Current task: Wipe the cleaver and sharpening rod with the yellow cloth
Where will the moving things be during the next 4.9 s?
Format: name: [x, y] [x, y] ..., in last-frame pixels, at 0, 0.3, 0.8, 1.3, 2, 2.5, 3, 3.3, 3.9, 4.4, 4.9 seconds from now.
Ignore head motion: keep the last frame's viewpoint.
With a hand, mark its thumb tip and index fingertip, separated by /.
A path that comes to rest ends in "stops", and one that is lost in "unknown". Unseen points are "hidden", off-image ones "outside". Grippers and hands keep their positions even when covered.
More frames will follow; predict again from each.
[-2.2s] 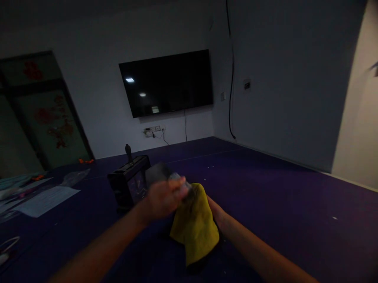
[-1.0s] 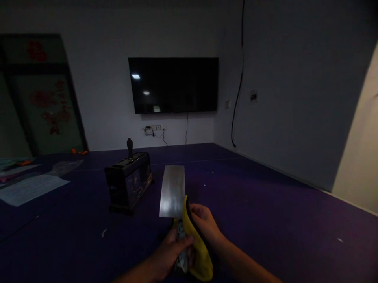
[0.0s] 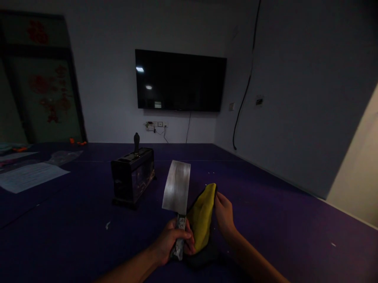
steel cleaver: [177, 199] [183, 202] [183, 199] [186, 201] [181, 200] [182, 199] [180, 200] [183, 200] [186, 202] [186, 203] [182, 201]
yellow cloth with dark backing: [203, 222] [203, 223] [198, 223] [205, 217] [197, 227] [198, 231] [196, 228] [198, 230] [200, 227] [201, 225] [198, 227]
left hand: [190, 236]/[189, 230] [192, 239]/[192, 231] [191, 237]/[193, 229] [192, 241]/[195, 231] [194, 229]/[192, 236] [194, 234]/[191, 232] [193, 231]/[191, 234] [195, 233]/[193, 236] [196, 235]/[194, 234] [195, 236]/[193, 234] [193, 233]/[193, 234]
right hand: [211, 194]/[208, 196] [210, 197]/[202, 198] [201, 213]/[194, 196] [212, 205]/[204, 189] [197, 221]/[183, 214] [194, 224]/[183, 218] [194, 225]/[181, 214] [195, 224]/[183, 215] [204, 218]/[187, 207] [208, 217]/[191, 201] [203, 223]/[186, 210]

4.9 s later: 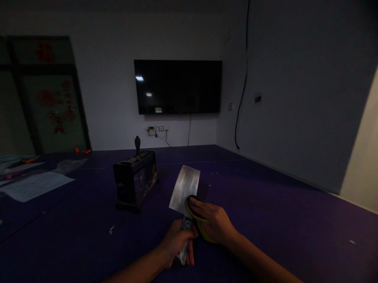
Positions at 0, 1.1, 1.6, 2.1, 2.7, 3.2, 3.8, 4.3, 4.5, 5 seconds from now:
steel cleaver: [184, 200] [187, 202] [184, 200] [184, 200] [185, 200] [189, 203] [187, 202] [190, 203] [192, 204] [193, 206]
yellow cloth with dark backing: [203, 226] [204, 225] [203, 227] [203, 229] [202, 228] [206, 223] [206, 225] [207, 223] [211, 220] [215, 215]
left hand: [197, 232]/[197, 234] [198, 237]/[198, 234] [196, 233]/[197, 232] [196, 231]/[196, 232] [197, 234]/[197, 234] [200, 239]/[199, 236] [198, 239]/[198, 234] [199, 240]/[199, 235] [200, 244]/[199, 237] [198, 248]/[200, 240]
right hand: [207, 222]/[189, 209] [207, 213]/[189, 203] [202, 219]/[187, 212] [198, 221]/[186, 215] [201, 221]/[186, 212] [212, 212]/[193, 194] [211, 214]/[192, 197] [212, 211]/[195, 194] [217, 205]/[202, 186] [222, 200]/[212, 180]

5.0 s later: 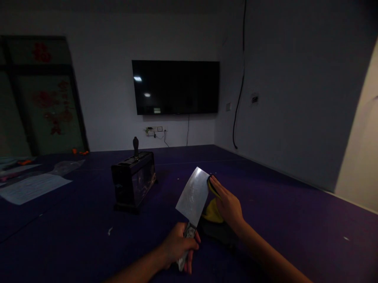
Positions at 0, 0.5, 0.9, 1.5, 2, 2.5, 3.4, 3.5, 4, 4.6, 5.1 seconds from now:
yellow cloth with dark backing: [213, 214] [211, 218] [207, 220] [212, 217] [209, 221] [212, 217] [210, 220] [208, 223] [197, 221] stops
left hand: [197, 247]/[199, 239] [196, 245]/[199, 238] [198, 245]/[199, 238] [198, 249]/[199, 239] [200, 246]/[200, 239] [200, 251]/[200, 241] [197, 249]/[200, 240] [197, 249]/[200, 239] [199, 246]/[200, 243] [198, 248]/[201, 242] [198, 249]/[200, 248]
right hand: [221, 199]/[210, 179] [216, 205]/[202, 186] [213, 210]/[195, 195] [216, 201]/[204, 183] [213, 210]/[196, 194] [214, 200]/[205, 182] [211, 205]/[198, 190] [210, 208]/[195, 194] [202, 222]/[184, 211] [203, 219]/[186, 210] [200, 222]/[184, 212]

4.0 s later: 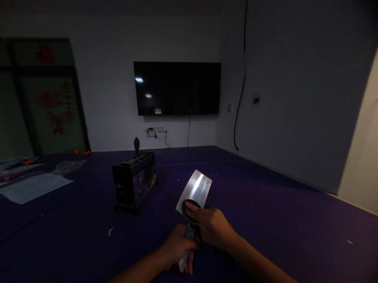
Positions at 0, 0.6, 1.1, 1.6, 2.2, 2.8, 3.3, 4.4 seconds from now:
yellow cloth with dark backing: [197, 222] [198, 222] [195, 222] [196, 222] [193, 222] [205, 227] [199, 227] [191, 224]
left hand: [199, 248]/[200, 245] [198, 250]/[200, 245] [198, 251]/[199, 250] [198, 252]/[200, 248] [202, 247]/[197, 253] [204, 250]/[200, 247] [202, 251]/[200, 250] [202, 250]/[198, 254]
right hand: [202, 224]/[184, 213] [203, 221]/[186, 211] [200, 224]/[184, 214] [202, 222]/[186, 211] [199, 225]/[182, 215] [206, 215]/[190, 199] [202, 223]/[184, 208] [198, 226]/[181, 214]

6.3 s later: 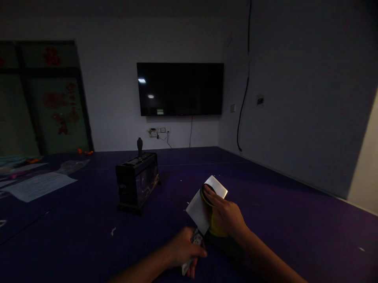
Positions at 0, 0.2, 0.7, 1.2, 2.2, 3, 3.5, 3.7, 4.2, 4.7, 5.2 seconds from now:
yellow cloth with dark backing: [216, 225] [212, 230] [218, 225] [221, 221] [224, 221] [217, 226] [212, 231] [207, 231] [197, 228] [208, 231] [222, 220]
left hand: [209, 256]/[204, 250] [208, 256]/[205, 251] [206, 259]/[204, 250] [204, 261]/[204, 253] [204, 263]/[206, 254] [206, 258]/[205, 249] [208, 255]/[205, 251] [207, 256]/[204, 254] [206, 255]/[205, 253] [204, 254]/[205, 250] [203, 259]/[205, 249]
right hand: [217, 208]/[201, 193] [213, 214]/[195, 200] [218, 206]/[203, 192] [221, 201]/[209, 188] [226, 197]/[217, 183] [217, 207]/[204, 194] [212, 216]/[194, 203] [208, 221]/[190, 209] [204, 231]/[184, 219] [209, 221]/[191, 210] [225, 199]/[214, 185]

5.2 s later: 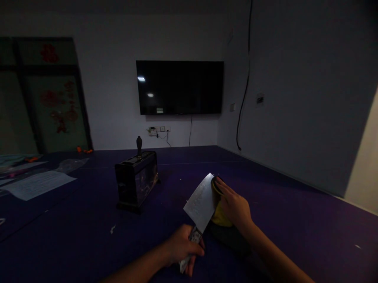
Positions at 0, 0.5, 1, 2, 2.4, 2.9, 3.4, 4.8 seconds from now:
steel cleaver: [200, 210] [197, 208] [194, 204] [197, 208] [195, 207] [186, 202] [185, 201] [194, 203]
yellow cloth with dark backing: [221, 218] [214, 226] [198, 227] [218, 219] [218, 219] [210, 230] [199, 223] [197, 223]
left hand: [202, 256]/[204, 246] [203, 250]/[203, 243] [201, 246]/[201, 249] [203, 251]/[203, 243] [202, 248]/[202, 240] [196, 237]/[198, 231] [197, 235]/[198, 232] [202, 243]/[202, 248]
right hand: [224, 197]/[213, 183] [214, 211]/[198, 197] [201, 230]/[184, 218] [220, 201]/[209, 187] [221, 200]/[210, 186] [210, 220]/[190, 207] [206, 227]/[187, 216] [201, 229]/[185, 215]

